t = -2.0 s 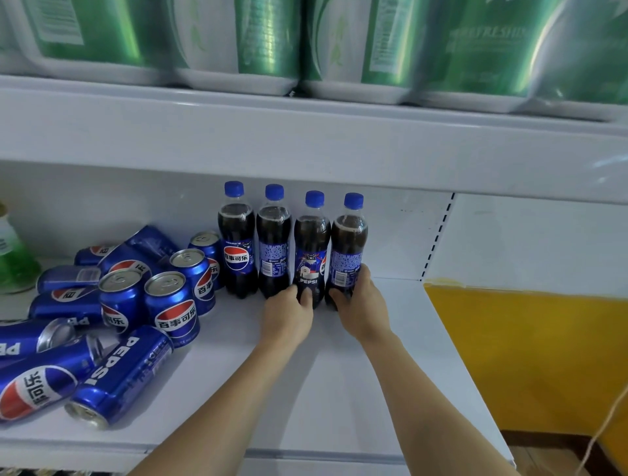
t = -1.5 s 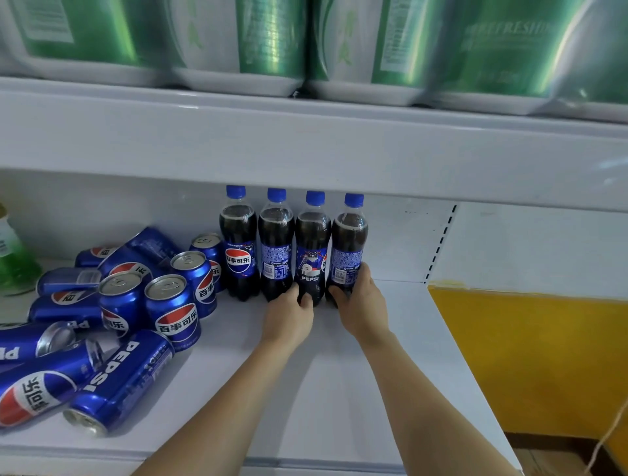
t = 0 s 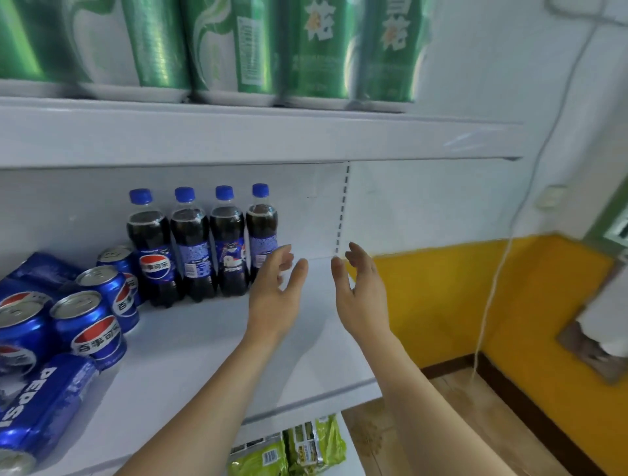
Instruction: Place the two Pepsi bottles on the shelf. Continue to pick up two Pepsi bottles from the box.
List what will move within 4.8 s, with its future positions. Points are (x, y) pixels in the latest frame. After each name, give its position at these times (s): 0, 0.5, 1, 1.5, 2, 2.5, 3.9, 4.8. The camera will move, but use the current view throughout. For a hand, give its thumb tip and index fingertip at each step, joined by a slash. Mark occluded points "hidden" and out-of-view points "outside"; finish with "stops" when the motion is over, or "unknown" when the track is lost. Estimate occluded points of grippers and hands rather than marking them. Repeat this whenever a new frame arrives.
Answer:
left hand: (302, 260)/(296, 249) (458, 317)/(456, 296) outside unknown
right hand: (337, 257)/(352, 240) (531, 353)/(559, 327) unknown

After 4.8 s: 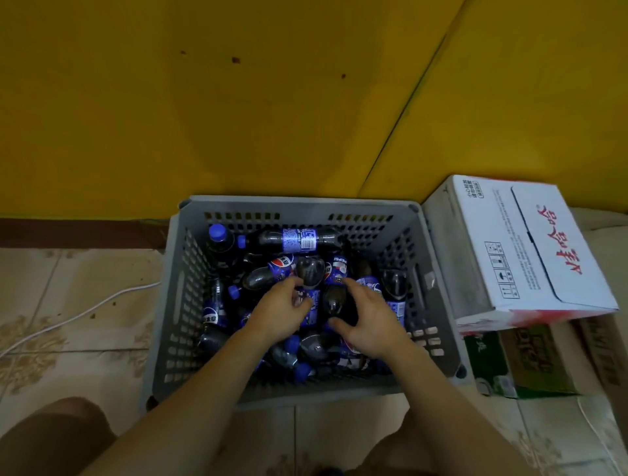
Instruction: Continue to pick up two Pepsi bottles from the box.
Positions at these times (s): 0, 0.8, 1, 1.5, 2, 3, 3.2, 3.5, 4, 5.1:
Pepsi bottle with blue cap: (337, 302) (347, 327) (353, 318) (354, 302) (341, 299) (339, 243) (347, 220) (439, 40) hidden hidden
Pepsi bottle with blue cap: (368, 285) (375, 287) (383, 283) (399, 302) (376, 291) (379, 247) (397, 227) (511, 99) hidden hidden
left hand: (313, 296)/(303, 281) (344, 343)/(349, 301) (350, 335)/(357, 295) (365, 295)/(353, 261) (357, 303)/(332, 263) (334, 207)/(336, 204) (339, 170)/(342, 173) outside unknown
right hand: (330, 318)/(346, 273) (366, 307)/(391, 289) (379, 294)/(402, 281) (375, 278)/(395, 258) (363, 294)/(376, 260) (389, 220)/(388, 207) (418, 194)/(413, 181) (581, 14)/(531, 38) unknown

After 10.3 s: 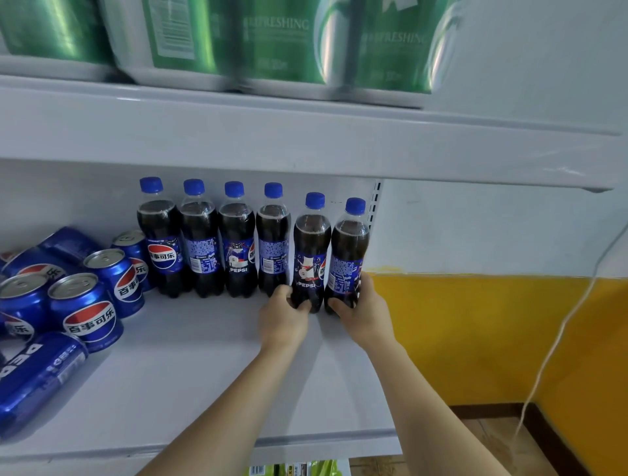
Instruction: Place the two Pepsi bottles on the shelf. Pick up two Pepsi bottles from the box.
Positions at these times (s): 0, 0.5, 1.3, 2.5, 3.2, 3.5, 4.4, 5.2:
Pepsi bottle with blue cap: (311, 256) (310, 245) (309, 245) (299, 251) (299, 251) hidden hidden hidden
Pepsi bottle with blue cap: (347, 258) (344, 247) (342, 243) (332, 252) (332, 252) hidden hidden hidden
left hand: (307, 298)/(295, 291) (306, 292)/(304, 295) (310, 292)/(307, 298) (332, 283)/(323, 266) outside unknown
right hand: (333, 300)/(349, 281) (329, 286)/(345, 272) (326, 280)/(344, 267) (366, 273)/(389, 256) outside unknown

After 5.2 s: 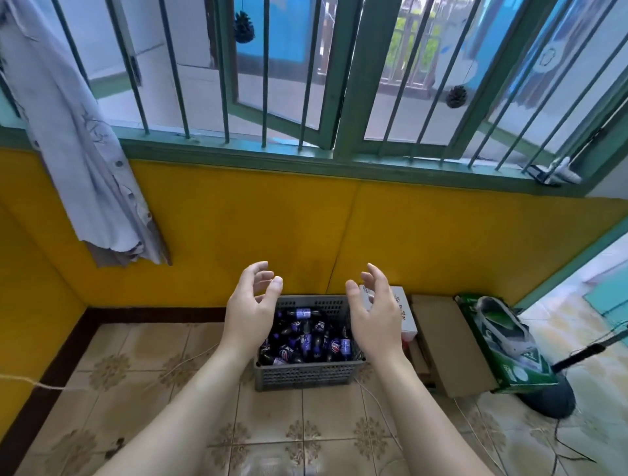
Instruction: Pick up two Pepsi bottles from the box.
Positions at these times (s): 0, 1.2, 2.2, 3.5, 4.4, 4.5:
Pepsi bottle with blue cap: hidden hidden (288, 351) (287, 350) (287, 317) (287, 314)
Pepsi bottle with blue cap: hidden hidden (303, 338) (303, 343) (308, 325) (307, 321)
left hand: (279, 275)/(272, 260) (280, 279)/(278, 277) (301, 331)/(295, 327) (290, 357)/(296, 343) (290, 311)/(286, 307) (288, 306)/(286, 303)
right hand: (351, 278)/(368, 261) (312, 275)/(320, 269) (302, 316)/(307, 306) (305, 341)/(301, 337) (305, 332)/(308, 318) (302, 328)/(306, 315)

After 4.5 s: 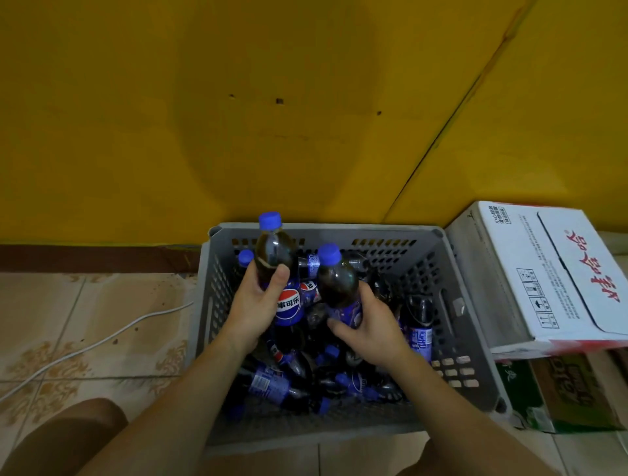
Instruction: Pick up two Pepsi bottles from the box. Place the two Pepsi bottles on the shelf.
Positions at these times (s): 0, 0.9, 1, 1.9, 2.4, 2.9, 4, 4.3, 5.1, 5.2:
Pepsi bottle with blue cap: (283, 292) (296, 255) (305, 229) hidden hidden hidden hidden hidden hidden hidden
Pepsi bottle with blue cap: (344, 306) (343, 258) (364, 234) hidden hidden hidden hidden hidden hidden hidden
left hand: (289, 261)/(282, 250) (289, 214)/(298, 208) (294, 184)/(305, 184) unknown
right hand: (328, 321)/(340, 281) (363, 223)/(355, 233) (388, 195)/(367, 214) unknown

